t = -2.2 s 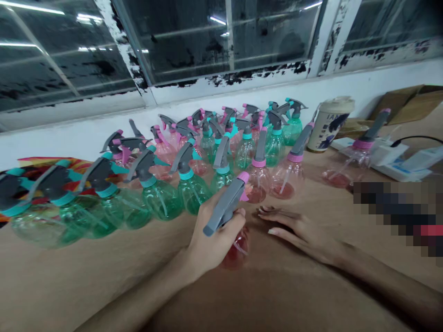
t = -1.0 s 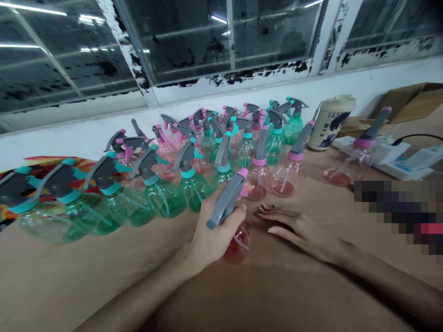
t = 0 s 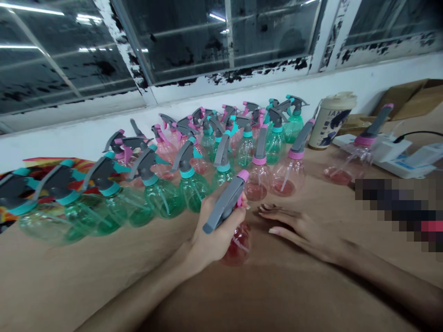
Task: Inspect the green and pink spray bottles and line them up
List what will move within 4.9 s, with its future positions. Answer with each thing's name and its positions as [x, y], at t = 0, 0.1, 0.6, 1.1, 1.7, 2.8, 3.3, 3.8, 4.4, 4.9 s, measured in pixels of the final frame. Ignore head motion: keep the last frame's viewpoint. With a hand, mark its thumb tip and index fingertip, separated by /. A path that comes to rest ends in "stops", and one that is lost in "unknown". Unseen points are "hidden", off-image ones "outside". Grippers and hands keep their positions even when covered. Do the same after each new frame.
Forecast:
pink spray bottle with grey trigger: [232, 226] [232, 226] [233, 224] [233, 224] [232, 223] [233, 225] [233, 223] [271, 226] [337, 170] [324, 155]
left hand: [241, 206]/[245, 208] [242, 204]/[244, 206] [240, 205]/[243, 203] [246, 200]/[245, 198] [245, 199]/[248, 190] [243, 197]/[242, 200] [250, 200]/[244, 180] [281, 240]/[257, 186] [257, 236]/[265, 222] [255, 232]/[263, 220]
right hand: [272, 232]/[259, 214] [272, 233]/[258, 214] [272, 232]/[259, 213] [273, 230]/[259, 212] [274, 229]/[259, 211] [273, 229]/[259, 212] [257, 259]/[252, 206] [266, 266]/[270, 221] [336, 182]/[338, 165] [323, 165]/[332, 151]

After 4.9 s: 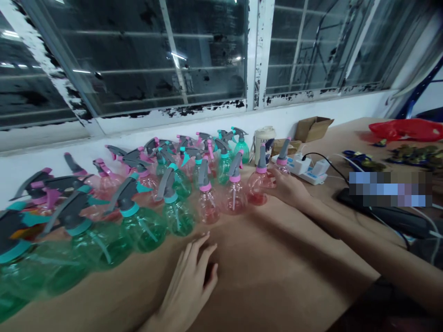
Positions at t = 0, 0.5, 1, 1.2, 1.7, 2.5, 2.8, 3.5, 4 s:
pink spray bottle with grey trigger: [280, 167] [280, 170] [300, 161] [302, 194] [200, 287] [167, 285] [163, 286] [164, 282] [165, 281]
left hand: [209, 264]/[217, 249] [210, 261]/[216, 246] [210, 262]/[216, 247] [217, 266]/[222, 254] [207, 312]/[192, 246] [170, 266]/[173, 255] [169, 269]/[175, 258] [178, 253]/[181, 252] [174, 258]/[171, 266]
right hand: [261, 186]/[266, 174] [276, 170]/[279, 164] [297, 160]/[300, 156] [303, 197]/[300, 181] [199, 318]/[208, 286] [229, 263]/[220, 242] [227, 258]/[218, 238] [229, 262]/[218, 236] [231, 262]/[219, 236]

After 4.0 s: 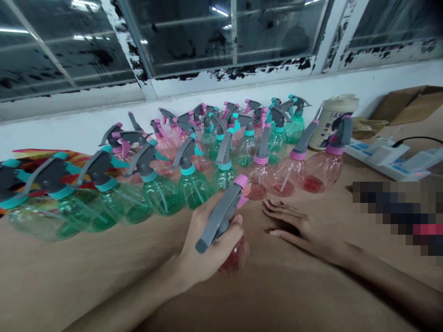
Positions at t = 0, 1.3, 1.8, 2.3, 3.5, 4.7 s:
left hand: [236, 216]/[234, 223] [239, 214]/[233, 219] [246, 215]/[247, 212] [242, 216]/[242, 216] [240, 220]/[238, 221] [245, 218]/[245, 205]
right hand: [276, 235]/[265, 209] [274, 234]/[263, 212] [274, 233]/[265, 213] [274, 233]/[263, 213] [273, 233]/[263, 210] [273, 247]/[262, 208]

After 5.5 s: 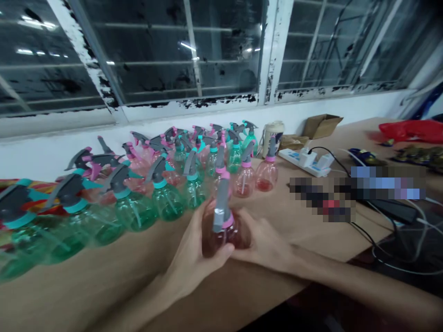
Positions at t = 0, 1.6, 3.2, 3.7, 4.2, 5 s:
pink spray bottle with grey trigger: [224, 224] [286, 163] stops
green spray bottle with grey trigger: outside outside outside outside outside [183, 266]
left hand: [227, 242]/[213, 201] [233, 243]/[238, 224] outside outside outside [208, 289]/[179, 257]
right hand: [224, 255]/[227, 219] [308, 189]/[307, 180] [236, 250]/[228, 238] [143, 298]/[145, 287] [107, 319]/[112, 305] [160, 264]/[178, 220]

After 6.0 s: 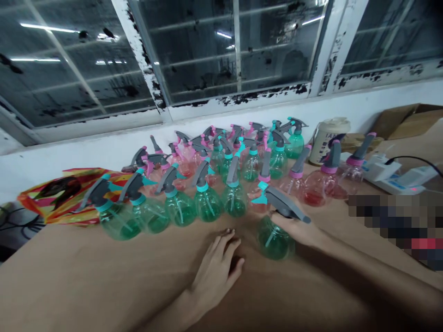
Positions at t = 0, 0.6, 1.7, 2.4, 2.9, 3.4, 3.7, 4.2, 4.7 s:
green spray bottle with grey trigger: [276, 227] [269, 220] stops
right hand: [271, 215]/[261, 208] [254, 204]/[254, 202] [256, 204]/[249, 199] [256, 205]/[250, 199] [257, 204]/[252, 200] [258, 207]/[252, 202] [258, 206]/[250, 196] [258, 205]/[254, 203] [258, 206]/[250, 195]

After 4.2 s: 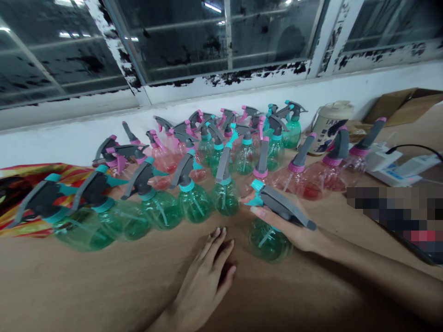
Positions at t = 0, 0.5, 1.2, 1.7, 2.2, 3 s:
green spray bottle with grey trigger: [271, 228] [269, 226] [272, 229] [273, 231] [230, 260] [6, 276]
left hand: [231, 267]/[233, 243] [229, 265]/[230, 241] [229, 265]/[230, 240] [230, 270]/[230, 245] [174, 320]/[182, 285] outside
right hand: [254, 211]/[249, 207] [254, 212]/[243, 196] [252, 214]/[253, 212] [261, 227]/[261, 201] [226, 262]/[224, 240] outside

